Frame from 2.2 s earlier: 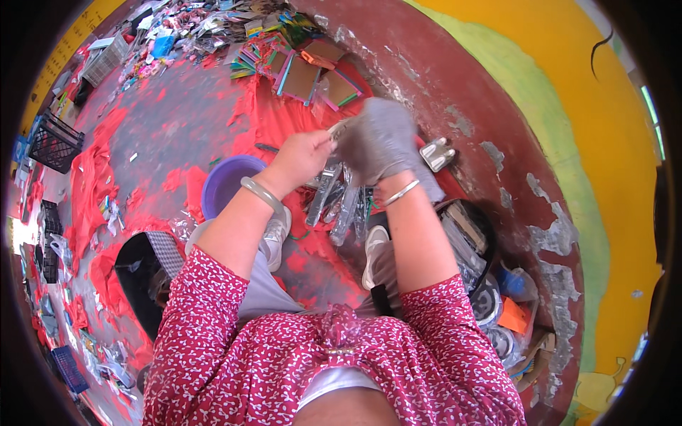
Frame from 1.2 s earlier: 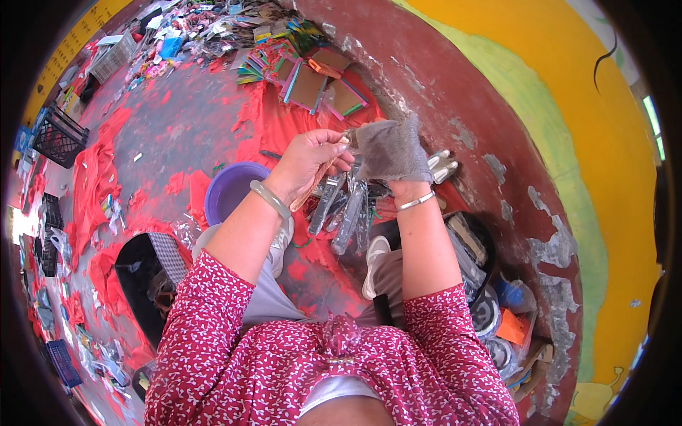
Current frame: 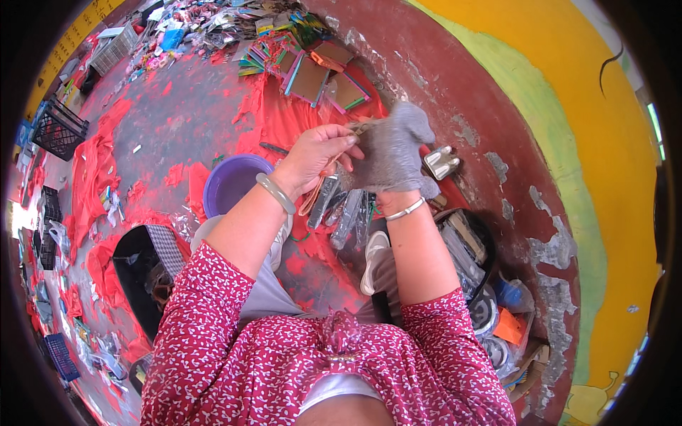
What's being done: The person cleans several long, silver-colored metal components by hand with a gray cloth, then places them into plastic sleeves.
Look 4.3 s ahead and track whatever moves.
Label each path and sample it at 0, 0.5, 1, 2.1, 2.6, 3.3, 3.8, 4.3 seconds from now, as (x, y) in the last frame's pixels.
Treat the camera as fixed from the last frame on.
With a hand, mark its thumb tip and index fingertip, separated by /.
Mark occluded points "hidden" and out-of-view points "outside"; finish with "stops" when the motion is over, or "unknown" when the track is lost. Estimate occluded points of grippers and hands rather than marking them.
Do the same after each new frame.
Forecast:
gray cloth: (392, 151) (392, 155) (382, 158) (398, 161) (387, 164) (382, 165) (371, 166) (380, 154)
thin tan belt with metal buckle: (321, 183) (316, 195) (316, 201) (333, 204) (333, 215) (339, 169) (337, 167) (344, 162)
left hand: (350, 139)/(356, 139) (359, 152)/(364, 157) (360, 151)/(365, 158) (367, 154)/(366, 171) (368, 153)/(364, 168) (345, 122)/(355, 128) stops
right hand: (384, 120)/(363, 123) (400, 114)/(377, 122) (361, 129)/(353, 127) (393, 119)/(375, 128) (376, 122)/(360, 133) (359, 153)/(364, 140) (343, 148)/(346, 148) (345, 142)/(353, 142)

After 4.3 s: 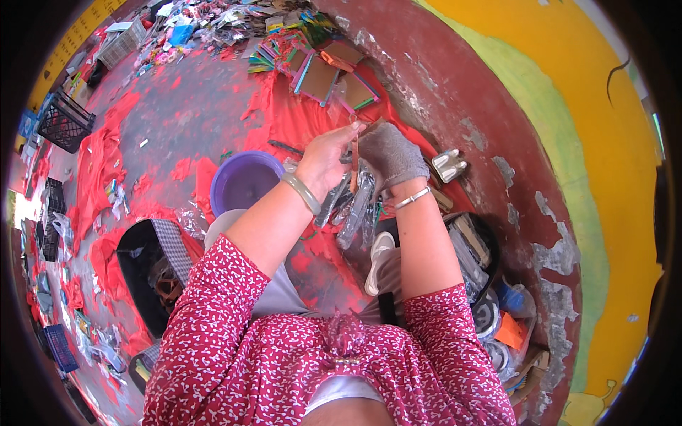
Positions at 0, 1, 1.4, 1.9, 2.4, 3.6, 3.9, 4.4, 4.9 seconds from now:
gray cloth: (391, 155) (384, 160) (370, 157) (367, 166) (370, 167) (407, 160) (395, 166) (393, 167) (402, 167)
thin tan belt with metal buckle: (355, 162) (356, 124) (344, 115) (332, 120) (341, 117) (303, 168) (324, 181) stops
left hand: (354, 124)/(364, 128) (359, 122)/(368, 127) (342, 111)/(349, 114) (321, 98)/(326, 97) (334, 95)/(353, 106) (343, 120)/(351, 130) (370, 156)/(376, 164) (379, 174)/(385, 179) (372, 160)/(380, 171)
right hand: (356, 142)/(364, 142) (360, 132)/(358, 141) (346, 131)/(347, 130) (340, 148)/(339, 132) (342, 132)/(343, 156) (387, 154)/(392, 159) (356, 162)/(366, 130) (366, 145)/(368, 135) (396, 128)/(371, 128)

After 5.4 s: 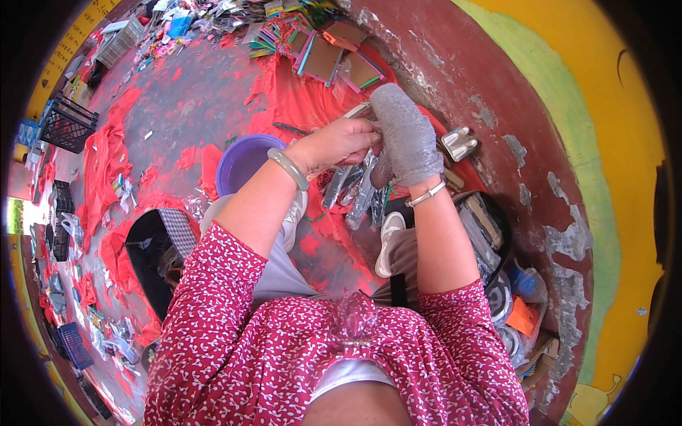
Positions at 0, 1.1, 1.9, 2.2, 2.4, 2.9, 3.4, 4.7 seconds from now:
gray cloth: (406, 135) (403, 137) (427, 135) (417, 136) (386, 145) (415, 140) (415, 140) (438, 135)
thin tan belt with metal buckle: hidden (336, 162) (332, 186) (338, 158) (337, 180) (363, 133) (333, 147) (313, 138)
left hand: (379, 137)/(378, 152) (358, 116)/(366, 138) (377, 136)/(388, 152) (364, 124)/(380, 128) (371, 145)/(385, 148) (373, 140)/(392, 131) (366, 118)/(384, 115) (337, 88)/(346, 95)
right hand: (383, 125)/(378, 96) (362, 142)/(365, 119) (427, 92)/(411, 101) (392, 118)/(397, 118) (361, 136)/(357, 115) (426, 94)/(395, 102) (426, 91)/(393, 96) (424, 136)/(424, 135)

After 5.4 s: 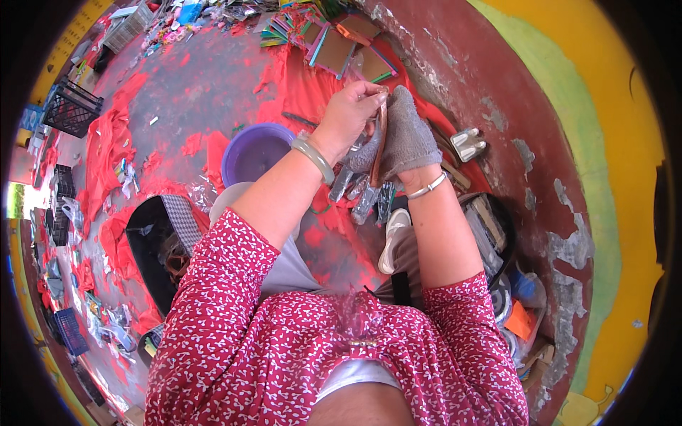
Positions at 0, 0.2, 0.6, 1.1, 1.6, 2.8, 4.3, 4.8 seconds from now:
gray cloth: (403, 138) (409, 135) (408, 133) (413, 134) (419, 162) (427, 182) (434, 177) (425, 176)
thin tan belt with metal buckle: (380, 138) (383, 112) (374, 115) (365, 87) (310, 73) hidden hidden hidden
gray belt in plastic sleeve: (367, 200) (367, 200) (367, 200) (367, 200) (367, 200) (367, 200) (396, 204) (384, 196)
dark belt in plastic sleeve: (385, 201) (385, 201) (385, 201) (385, 201) (385, 201) (385, 201) (395, 194) (382, 176)
black belt in shiny plastic sleeve: (343, 181) (343, 181) (343, 181) (343, 181) (343, 181) (354, 165) (331, 138) (331, 138)
left hand: (383, 98)/(385, 97) (384, 93)/(393, 93) (375, 87)/(386, 105) (352, 69)/(368, 73) (261, 46)/(272, 47) (348, 192)/(335, 185) (387, 227)/(385, 221) (367, 190)/(355, 182)
right hand: (399, 89)/(378, 101) (401, 89)/(386, 104) (393, 90)/(376, 110) (381, 104)/(378, 121) (382, 163)/(386, 160) (455, 151)/(449, 154) (456, 155)/(450, 159) (449, 154)/(443, 159)

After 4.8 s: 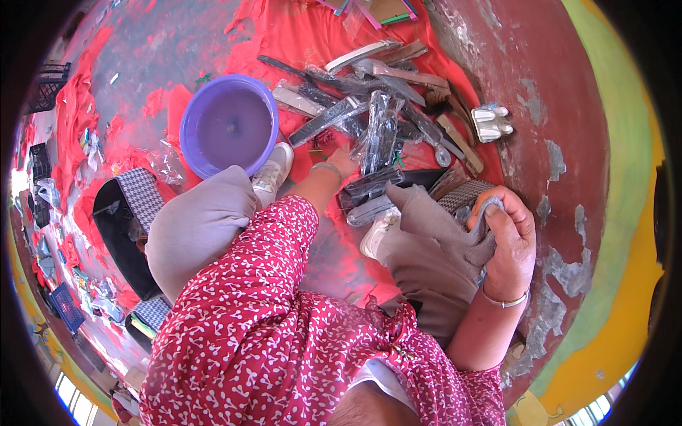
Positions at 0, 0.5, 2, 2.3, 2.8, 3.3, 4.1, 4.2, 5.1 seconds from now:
gray cloth: (448, 229) (453, 219) (441, 216) (443, 231) (448, 219) (462, 235) (464, 260) (459, 260) (472, 254)
thin tan belt with metal buckle: hidden (389, 136) (313, 135) (302, 147) (407, 136) (367, 201) hidden hidden (341, 182)
gray belt in plastic sleeve: (373, 210) (373, 210) (373, 210) (373, 210) (373, 210) (413, 194) (385, 209) stops
bunch of plastic-wrapped black belts: (379, 132) (402, 141) (387, 138) (387, 138) (415, 139) (387, 160) stops
left hand: (360, 160)/(346, 145) (376, 185)/(378, 157) (342, 136)/(347, 122) (334, 157)/(341, 147) (392, 168)/(394, 154) (399, 212)/(407, 196) (338, 185)/(338, 180) (328, 177)/(330, 172) (359, 147)/(358, 147)
right hand: (493, 206)/(482, 210) (495, 206)/(484, 206) (481, 211)/(472, 211) (487, 227)/(478, 226) (492, 221)/(482, 218) (533, 232)/(520, 233) (539, 260)/(523, 258) (534, 256)/(517, 256) (526, 245)/(508, 242)

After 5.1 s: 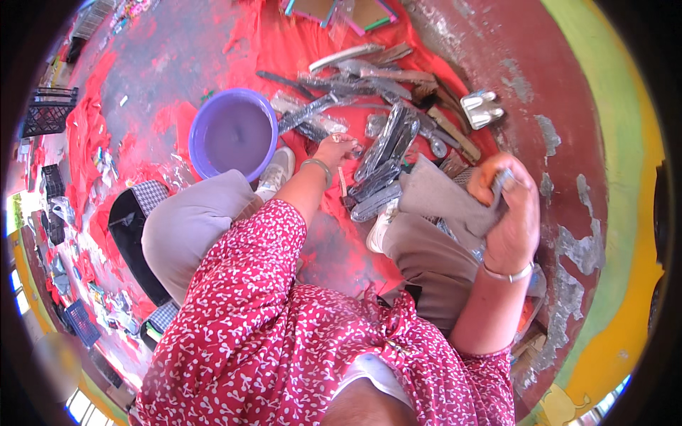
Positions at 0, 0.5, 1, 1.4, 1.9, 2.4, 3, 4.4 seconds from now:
gray cloth: (450, 199) (431, 209) (368, 209) (394, 182) (410, 188) (392, 193) (391, 188) (383, 190)
thin tan belt with metal buckle: (341, 176) (334, 174) (308, 166) (343, 115) (272, 176) (278, 188) (271, 198) (305, 171)
small metal buckle piece: (354, 148) (428, 101) (380, 97) (389, 90) (402, 96) (387, 94) (381, 105) (377, 110)
left hand: (355, 142)/(354, 141) (406, 86)/(402, 81) (335, 107)/(355, 108) (371, 131)/(383, 128) (358, 113)/(372, 93) (337, 87)/(359, 83) (349, 104)/(364, 99) (349, 119)/(365, 107)
right hand: (504, 182)/(485, 183) (468, 115)/(445, 121) (416, 89)/(405, 105) (421, 84)/(415, 96) (434, 92)/(428, 99) (425, 91)/(417, 99) (412, 102)/(408, 100) (400, 109)/(398, 111)

